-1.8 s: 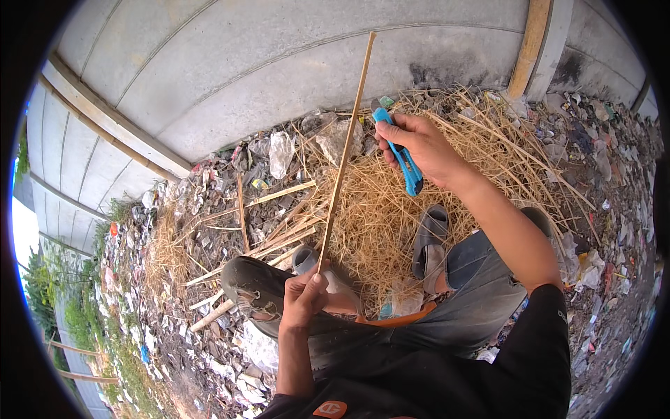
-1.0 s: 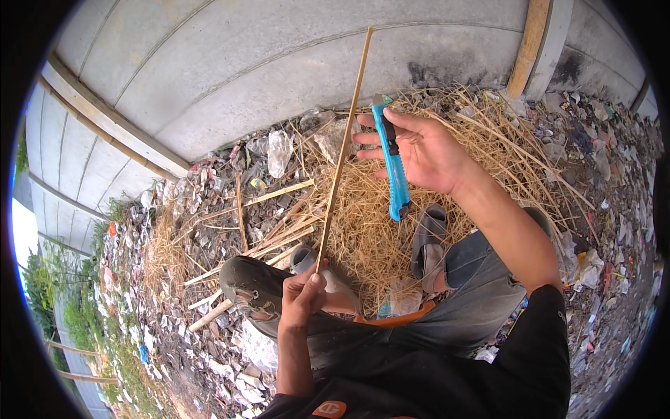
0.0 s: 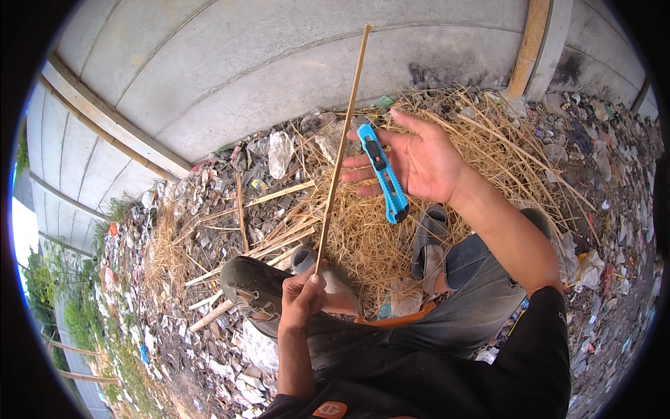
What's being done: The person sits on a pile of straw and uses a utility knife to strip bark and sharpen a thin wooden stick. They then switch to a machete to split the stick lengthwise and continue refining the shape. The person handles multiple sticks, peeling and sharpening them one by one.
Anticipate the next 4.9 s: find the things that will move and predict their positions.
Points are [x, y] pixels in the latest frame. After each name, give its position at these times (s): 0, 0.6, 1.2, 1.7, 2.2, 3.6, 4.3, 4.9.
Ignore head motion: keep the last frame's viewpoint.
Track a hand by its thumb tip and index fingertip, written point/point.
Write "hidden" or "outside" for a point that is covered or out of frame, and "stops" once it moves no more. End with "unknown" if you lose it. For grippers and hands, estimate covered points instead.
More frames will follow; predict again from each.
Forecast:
thin bamboo stick: [341, 150] [307, 138] [330, 132] [246, 165] [262, 163] [360, 151] [361, 137] [377, 144]
blue utility knife: [383, 174] [359, 209] [354, 246] [353, 222] [358, 196] [381, 132] [371, 169] [404, 126]
left hand: [317, 275]/[325, 262] [334, 251]/[324, 243] [362, 228]/[333, 228] [253, 228]/[288, 234] [263, 223]/[295, 225] [327, 269]/[334, 250] [333, 259]/[331, 238] [331, 275]/[326, 258]
right hand: [392, 112]/[352, 139] [386, 142]/[340, 168] [365, 172]/[321, 206] [385, 142]/[324, 181] [351, 181]/[351, 212] [370, 132]/[391, 159] [349, 182]/[374, 201] [386, 129]/[396, 139]

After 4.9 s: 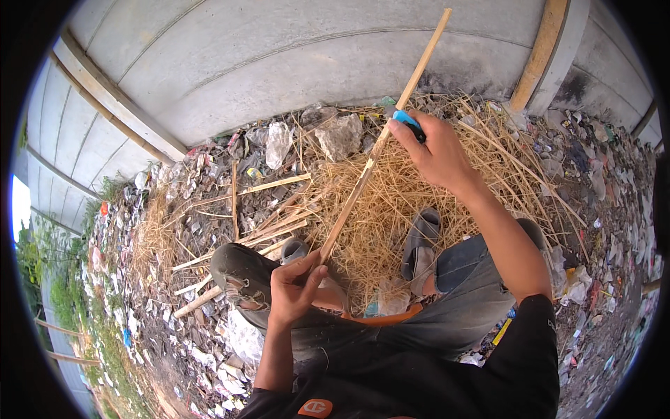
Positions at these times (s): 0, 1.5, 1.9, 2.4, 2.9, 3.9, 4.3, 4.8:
thin bamboo stick: [381, 141] [364, 125] [398, 132] [269, 107] [143, 239] hidden hidden hidden
blue utility knife: [410, 126] [395, 137] [381, 149] [395, 142] [385, 158] [556, 246] hidden hidden
wide split bamboo strip: [261, 188] [261, 188] [261, 188] [261, 188] [261, 188] [261, 188] [261, 188] [249, 134]
left hand: [325, 268]/[321, 252] [325, 254]/[321, 241] [335, 264]/[331, 246] [262, 214]/[253, 207] [65, 231]/[68, 214] [236, 193]/[237, 193] [298, 196]/[295, 192] [292, 187]/[292, 183]
right hand: [393, 127]/[401, 138] [381, 137]/[395, 153] [368, 160]/[388, 170] [379, 145]/[398, 170] [348, 185]/[367, 170] [548, 249]/[554, 248] [471, 275]/[475, 275] [480, 292]/[484, 293]

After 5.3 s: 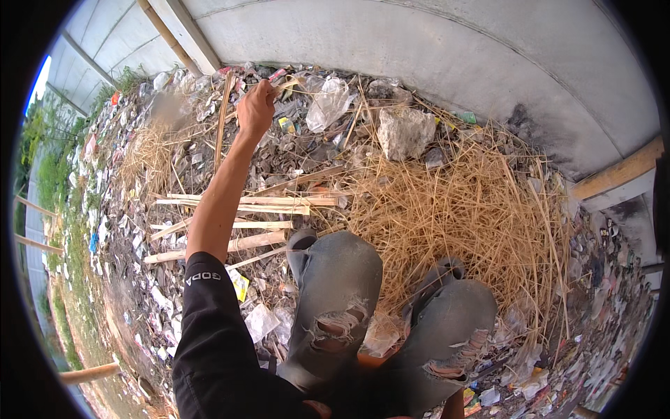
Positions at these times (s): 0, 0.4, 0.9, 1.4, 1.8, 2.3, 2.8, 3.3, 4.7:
blue utility knife: hidden [486, 349] [592, 326] [617, 345] [572, 277] [554, 256] [554, 259] [548, 260] [558, 325]
wide split bamboo strip: [278, 90] outside [567, 111] [534, 162] [502, 170] [501, 191] [501, 190] [490, 197] [319, 97]
round bamboo pole: [228, 246] [228, 246] [228, 246] [228, 246] [228, 246] [230, 296] [210, 305] [166, 280] [151, 356]
right hand: [455, 356]/[456, 358] [480, 341]/[481, 342] [632, 313]/[624, 261] unknown

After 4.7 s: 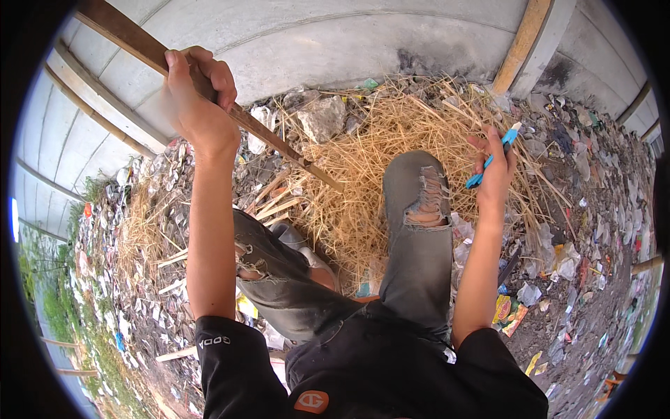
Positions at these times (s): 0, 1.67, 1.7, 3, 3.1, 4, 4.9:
wide split bamboo strip: [237, 113] [271, 139] [272, 143] [256, 127] [254, 123] [310, 107] [274, 94]
machete: [500, 273] [500, 273] [500, 273] [376, 163] [398, 100] [364, 172] [487, 59]
left hand: [170, 54]/[210, 54] [219, 58]/[253, 73] [219, 59]/[254, 73] [203, 78]/[227, 94] [200, 75]/[226, 88] [278, 35]/[307, 44] [234, 66]/[272, 66]
right hand: [492, 130]/[484, 129] [473, 275]/[469, 285] [473, 274]/[469, 283] [384, 180]/[384, 208] [408, 139]/[401, 171] [382, 213]/[383, 220] [478, 102]/[458, 131]

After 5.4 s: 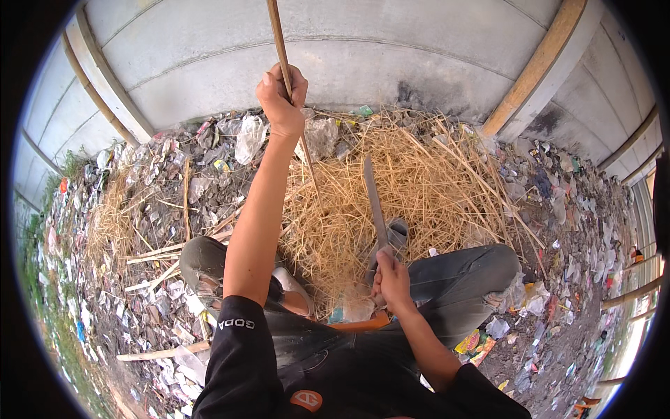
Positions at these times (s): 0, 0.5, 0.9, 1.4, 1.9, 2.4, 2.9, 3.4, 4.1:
wide split bamboo strip: [293, 110] [302, 120] [296, 127] [284, 122] [284, 131] [295, 130] [295, 125] [292, 125] [294, 116]
machete: [379, 225] [341, 225] [512, 183] [472, 134] [390, 185] [365, 247] [325, 229] [514, 190] [344, 209]
left hand: [257, 72]/[299, 79] [258, 68]/[307, 93] [245, 71]/[297, 98] [225, 75]/[281, 101] [222, 80]/[279, 114] [236, 77]/[291, 113] [243, 82]/[290, 96] [250, 85]/[288, 95] [255, 72]/[289, 83]
right hand: [380, 255]/[376, 271] [355, 261]/[354, 277] [428, 217]/[414, 224] [447, 190]/[423, 204] [393, 224]/[386, 243] [366, 268]/[364, 281] [333, 271]/[334, 281] [460, 226]/[431, 234] [340, 266]/[340, 271]

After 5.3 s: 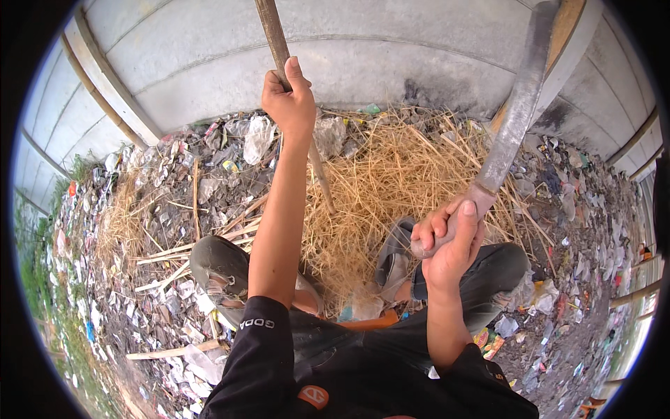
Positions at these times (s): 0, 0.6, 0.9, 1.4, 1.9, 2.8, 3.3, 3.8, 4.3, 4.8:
wide split bamboo strip: [304, 126] [222, 140] [246, 156] [362, 133] [418, 112] [318, 116] [297, 121] [299, 121] [293, 120] [290, 124]
machete: [502, 152] [424, 197] [444, 188] [529, 143] [546, 135] [446, 103] [414, 124] [406, 137] [373, 171] [335, 185]
left hand: [292, 58]/[297, 85] [145, 81]/[164, 97] [69, 196]/[89, 183] [200, 173]/[209, 172] [314, 165]/[292, 151] [328, 69]/[322, 69] [275, 4]/outside outside outside outside
right hand: [463, 206]/[444, 217] [401, 247]/[406, 254] [407, 220]/[408, 220] [461, 130]/[467, 148] [460, 107]/[477, 133] [388, 136]/[391, 145] [413, 199]/[395, 208] [428, 258]/[412, 261] [401, 262]/[392, 272] [346, 240]/[347, 254]

